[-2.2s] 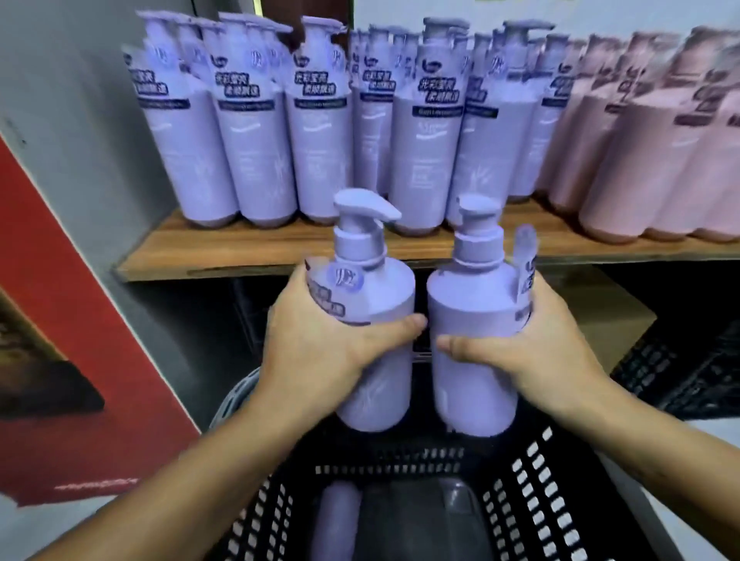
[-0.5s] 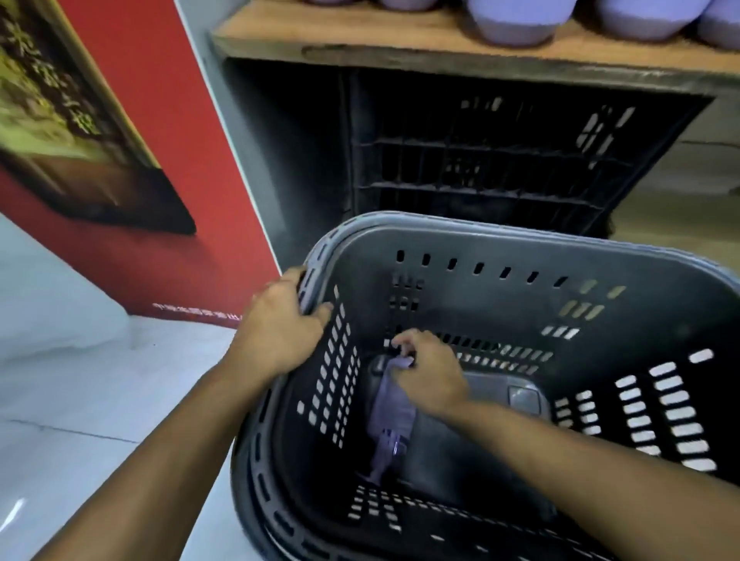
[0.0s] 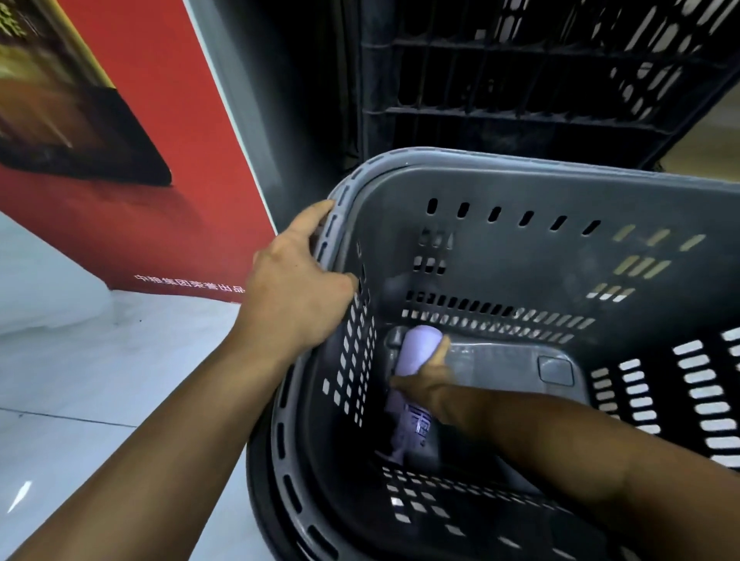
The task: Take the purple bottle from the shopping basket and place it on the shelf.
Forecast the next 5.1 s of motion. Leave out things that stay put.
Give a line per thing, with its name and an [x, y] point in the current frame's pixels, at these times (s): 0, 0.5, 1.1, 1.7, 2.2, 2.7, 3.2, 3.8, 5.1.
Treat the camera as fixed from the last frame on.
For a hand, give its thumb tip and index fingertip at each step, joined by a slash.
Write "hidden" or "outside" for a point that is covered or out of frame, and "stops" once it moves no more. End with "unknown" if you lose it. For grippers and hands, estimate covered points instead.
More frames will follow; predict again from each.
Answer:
purple pump bottle: outside outside outside outside outside outside outside [511, 18] outside
purple pump bottle: [444, 377] [465, 378] [454, 364] [513, 314] hidden hidden hidden hidden hidden
left hand: [341, 277]/[337, 198] [354, 278]/[344, 197] [350, 282]/[343, 208] [365, 271]/[350, 197] unknown

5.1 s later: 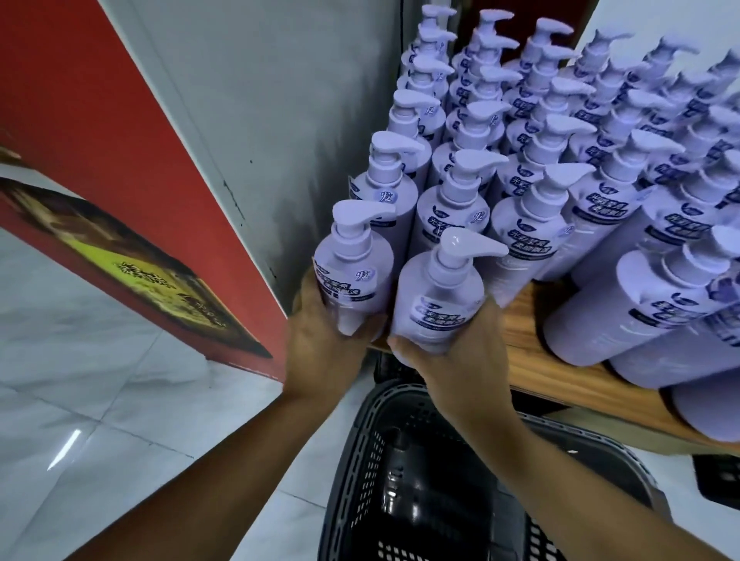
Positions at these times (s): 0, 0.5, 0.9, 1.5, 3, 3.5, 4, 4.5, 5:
purple pump bottle: [437, 301] [429, 285] [418, 283] [439, 282] stops
purple pump bottle: [711, 405] [711, 405] [711, 405] [711, 405] [711, 405] [711, 405] outside outside outside
purple pump bottle: [354, 272] [354, 256] [358, 261] [402, 262] stops
purple pump bottle: [636, 301] [636, 301] [636, 301] [636, 301] [599, 269] [611, 270] [606, 259] stops
purple pump bottle: [688, 341] [688, 341] [688, 341] [688, 341] [673, 294] [700, 293] [717, 313] [718, 302] [730, 301]
left hand: [387, 319]/[331, 263] [381, 306]/[330, 256] [378, 313]/[342, 277] [688, 345]/[656, 282] [678, 220]/[671, 190] [689, 214]/[680, 179] outside outside outside
right hand: [396, 342]/[455, 283] [392, 316]/[448, 272] [402, 329]/[455, 277] outside outside outside outside outside outside

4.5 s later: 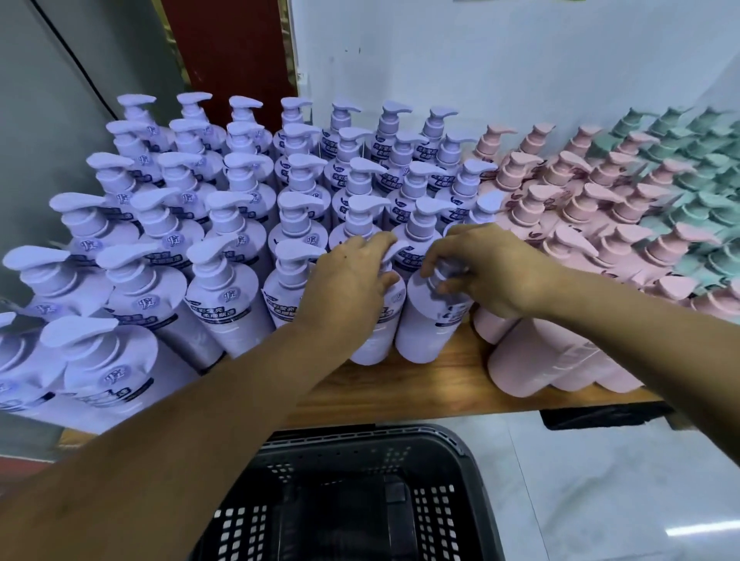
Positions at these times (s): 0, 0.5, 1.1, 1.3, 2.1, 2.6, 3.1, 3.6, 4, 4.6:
purple pump bottle: [435, 310] [433, 310] [389, 328] [259, 362] stops
purple pump bottle: [291, 291] [291, 291] [291, 291] [291, 291] [291, 291] [291, 291] [291, 291] [284, 331] [278, 363] [282, 365]
purple pump bottle: [379, 315] [379, 313] [320, 332] [320, 332] [320, 332] [320, 332] [320, 332] [320, 332] [320, 332] [356, 317]
purple pump bottle: [228, 301] [228, 301] [228, 301] [228, 301] [223, 317] [201, 366] stops
left hand: [393, 264]/[396, 231] [393, 265]/[394, 237] [127, 355]/[147, 329] [56, 338]/[37, 298] [62, 335]/[98, 307] [73, 336]/[94, 307] [72, 337]/[92, 307] [73, 336]/[90, 307] stops
right hand: [436, 289]/[422, 272] [433, 290]/[425, 264] [436, 281]/[432, 244] [342, 281]/[344, 255] [190, 293]/[200, 265] [155, 349]/[160, 318] [164, 291]/[184, 263] [278, 302]/[272, 284] [260, 336]/[256, 313] [345, 285]/[350, 258]

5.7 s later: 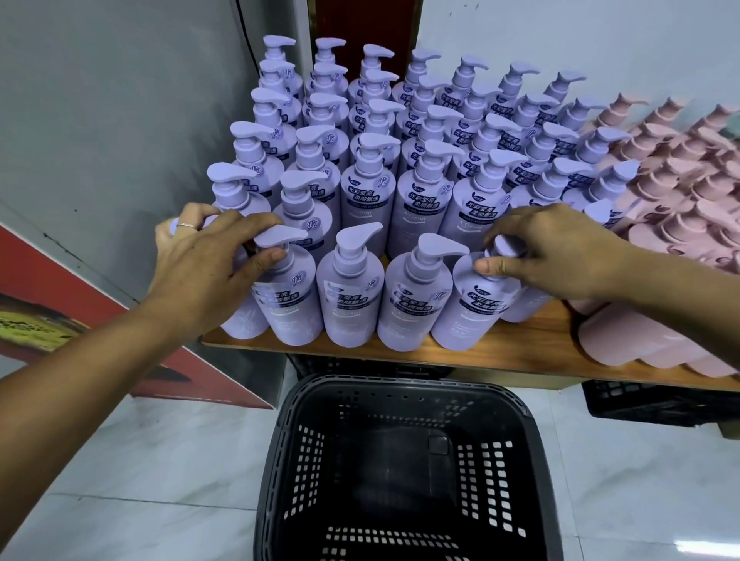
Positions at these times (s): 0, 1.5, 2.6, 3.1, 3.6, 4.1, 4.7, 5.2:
purple pump bottle: [534, 295] [534, 295] [553, 270] [550, 285] [545, 318] stops
purple pump bottle: [479, 297] [480, 312] [487, 295] stops
purple pump bottle: [604, 197] [604, 197] [604, 197] [604, 197] [604, 197] [604, 197] [604, 197] [589, 222]
left hand: [277, 243]/[279, 221] [279, 244]/[274, 219] [279, 241]/[274, 218] [280, 242]/[279, 221] [380, 264]/[387, 226] [546, 294]/[554, 240] [524, 305]/[540, 253] [600, 304]/[585, 238]
right hand: [472, 260]/[483, 245] [495, 284]/[490, 253] [556, 235]/[565, 202] [551, 259]/[567, 233] [544, 293]/[578, 273] [551, 292]/[586, 281] [627, 187]/[625, 163] [591, 208]/[600, 176]

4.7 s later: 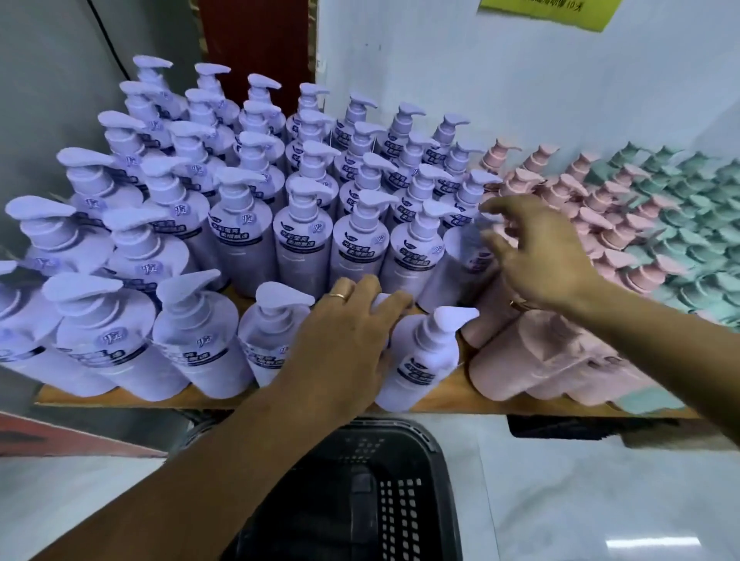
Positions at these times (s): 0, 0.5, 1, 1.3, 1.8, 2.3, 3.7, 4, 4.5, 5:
purple pump bottle: [462, 260] [464, 262] [470, 267] [474, 287] [482, 345] [482, 348] [488, 341] stops
purple pump bottle: [462, 206] [462, 206] [462, 206] [462, 206] [462, 206] [462, 206] [461, 214] [462, 218] [475, 254] [481, 276]
purple pump bottle: [413, 254] [413, 254] [413, 254] [413, 254] [413, 254] [413, 254] [426, 251] [431, 255] [435, 272] [437, 279]
left hand: [384, 354]/[399, 299] [446, 355]/[436, 286] [457, 316]/[441, 315] [463, 317]/[452, 300] [456, 308]/[443, 301] [458, 310]/[442, 309] [447, 221]/[433, 215] [451, 224]/[430, 221] [450, 243]/[427, 240] [452, 255]/[431, 249]
right hand: [483, 232]/[483, 208] [464, 248]/[474, 216] [469, 254]/[493, 239] [466, 272]/[497, 252] [477, 335]/[504, 312] [482, 341]/[496, 315] [466, 193]/[457, 179] [464, 197]/[454, 193] [466, 231]/[459, 228] [477, 262]/[459, 257]

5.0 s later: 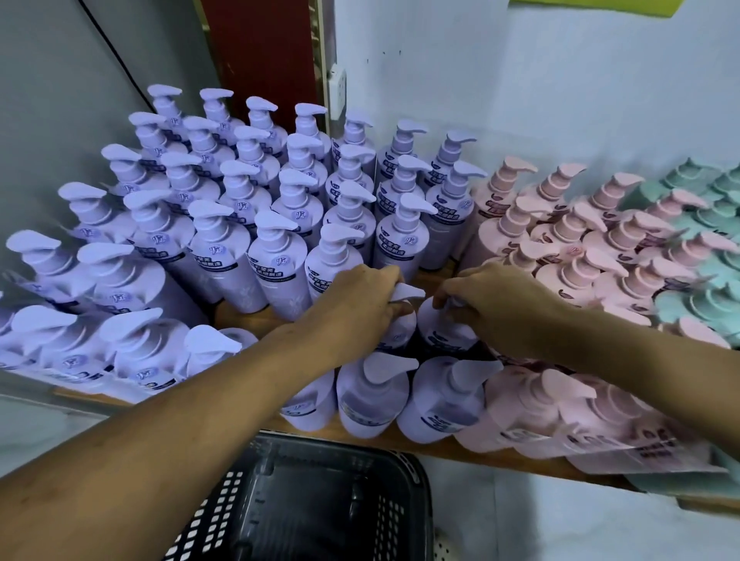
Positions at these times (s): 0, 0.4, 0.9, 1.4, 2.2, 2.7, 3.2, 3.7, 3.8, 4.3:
purple pump bottle: [395, 324] [394, 324] [370, 327] stops
purple pump bottle: [279, 264] [279, 264] [285, 267] [280, 278] [259, 305] [251, 300] stops
purple pump bottle: [333, 264] [333, 264] [333, 264] [336, 276] [316, 306] [318, 311] stops
purple pump bottle: [223, 257] [223, 257] [223, 257] [223, 257] [223, 257] [222, 259] [221, 261] [198, 293] [200, 293] [193, 283]
left hand: [411, 300]/[394, 290] [417, 303]/[405, 285] [281, 240]/[283, 207] [285, 245]/[279, 228] [264, 277]/[255, 267] [259, 232]/[261, 224] [224, 232]/[201, 228] [205, 266]/[179, 269] [208, 270]/[195, 266] [235, 168]/[236, 148]
right hand: [445, 308]/[429, 299] [443, 312]/[429, 302] [346, 257]/[349, 228] [318, 254]/[333, 238] [311, 285]/[317, 277] [289, 302]/[315, 286] [286, 305]/[304, 285] [297, 305]/[316, 283] [295, 308]/[313, 285] [272, 179]/[282, 157]

